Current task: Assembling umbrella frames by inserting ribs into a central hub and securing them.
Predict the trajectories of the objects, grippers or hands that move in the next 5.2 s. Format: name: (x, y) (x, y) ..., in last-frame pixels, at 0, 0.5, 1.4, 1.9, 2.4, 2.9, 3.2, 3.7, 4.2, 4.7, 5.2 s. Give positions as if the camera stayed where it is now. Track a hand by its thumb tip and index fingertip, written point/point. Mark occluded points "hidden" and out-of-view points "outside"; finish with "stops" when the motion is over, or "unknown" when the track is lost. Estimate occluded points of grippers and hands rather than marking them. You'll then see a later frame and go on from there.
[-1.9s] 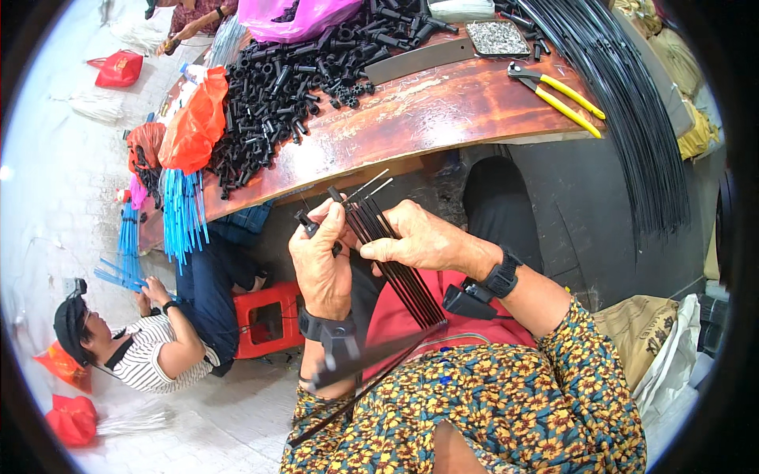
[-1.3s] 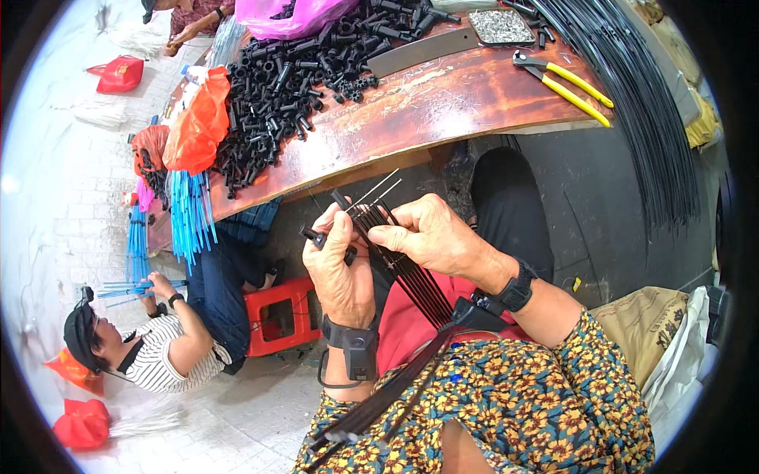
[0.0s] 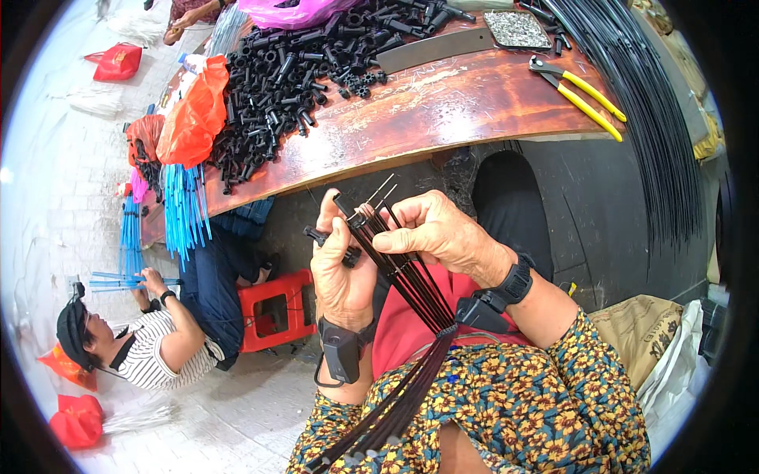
black plastic runner tube: (331, 245) (334, 240) (349, 236) (321, 199) (347, 154) (351, 164) (354, 164) (355, 170) stops
black plastic notched hub: (347, 210) (352, 205) (378, 195) (377, 189) (375, 193) hidden hidden hidden hidden hidden hidden
left hand: (332, 223)/(327, 201) (338, 217)/(332, 187) (375, 225)/(363, 182) (305, 194)/(313, 177) (333, 150)/(337, 131) (348, 157)/(350, 140) (350, 164)/(360, 137) (353, 178)/(358, 131) (374, 217)/(370, 149) (372, 213)/(372, 150) (367, 214)/(368, 162)
right hand: (379, 242)/(386, 245) (382, 227)/(389, 237) (391, 232)/(371, 202) (393, 222)/(376, 200) (391, 225)/(383, 216) (388, 220)/(382, 213) (388, 222)/(385, 217) (389, 224)/(383, 218) (396, 220)/(387, 213) (393, 220)/(381, 211) (389, 224)/(381, 215)

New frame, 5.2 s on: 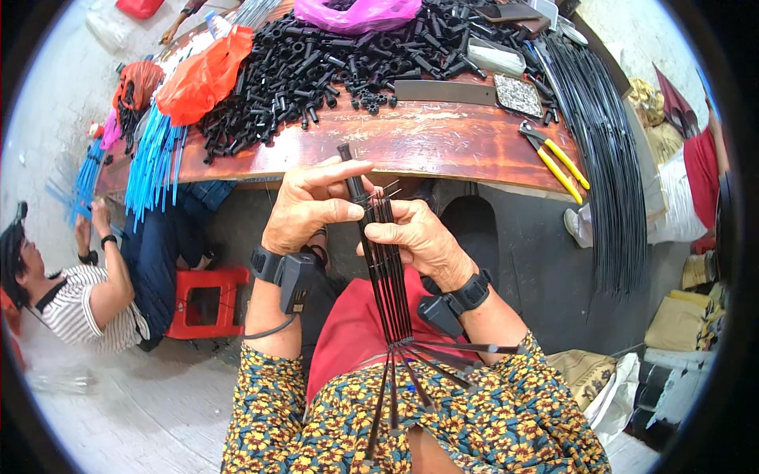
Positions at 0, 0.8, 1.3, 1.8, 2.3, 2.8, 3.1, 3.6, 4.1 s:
bundle of black umbrella ribs: (390, 296) (393, 290) (391, 291) (395, 289) (390, 293) (391, 292) (391, 293) (388, 284) (366, 251)
black plastic runner tube: (352, 174) (337, 178) (336, 176) (338, 172) (336, 175) (333, 173) (338, 174) (348, 171) (337, 170)
left hand: (353, 215)/(367, 168) (337, 226)/(342, 172) (333, 226)/(341, 168) (339, 221)/(327, 160) (337, 217)/(340, 158) (333, 218)/(329, 157) (334, 219)/(321, 158) (271, 215)/(338, 204) (315, 207)/(322, 194)
right hand: (372, 229)/(362, 220) (357, 233)/(350, 232) (353, 232)/(347, 233) (360, 234)/(347, 224) (356, 231)/(347, 227) (357, 233)/(347, 227) (357, 232)/(347, 225) (360, 221)/(349, 207) (362, 222)/(345, 202)

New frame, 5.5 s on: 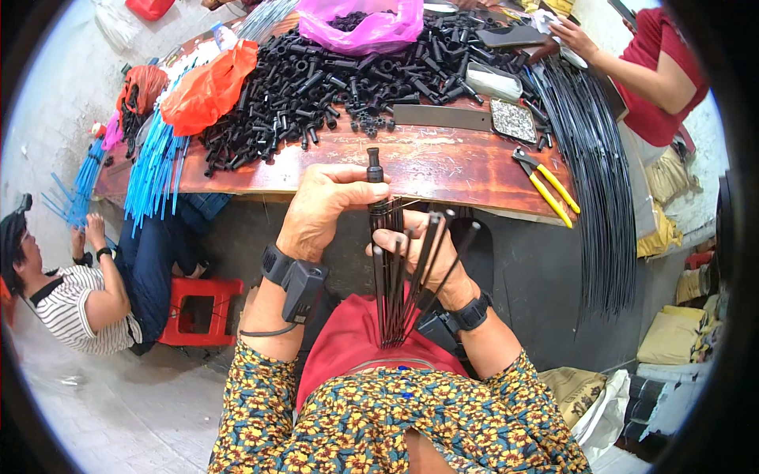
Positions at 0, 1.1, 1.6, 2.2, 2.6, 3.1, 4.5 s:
black plastic runner tube: (376, 175) (362, 172) (355, 159) (343, 124) (323, 131) (311, 135) (327, 152)
left hand: (378, 188)/(383, 181) (377, 192)/(374, 181) (366, 167)/(365, 164) (357, 129)/(346, 113) (337, 137)/(321, 116) (334, 146)/(321, 134) (362, 216)/(364, 215)
right hand: (376, 235)/(370, 229) (370, 233)/(365, 231) (371, 232)/(367, 234) (385, 226)/(385, 227) (387, 227)/(386, 227) (390, 228)/(388, 227) (376, 249)/(368, 242)

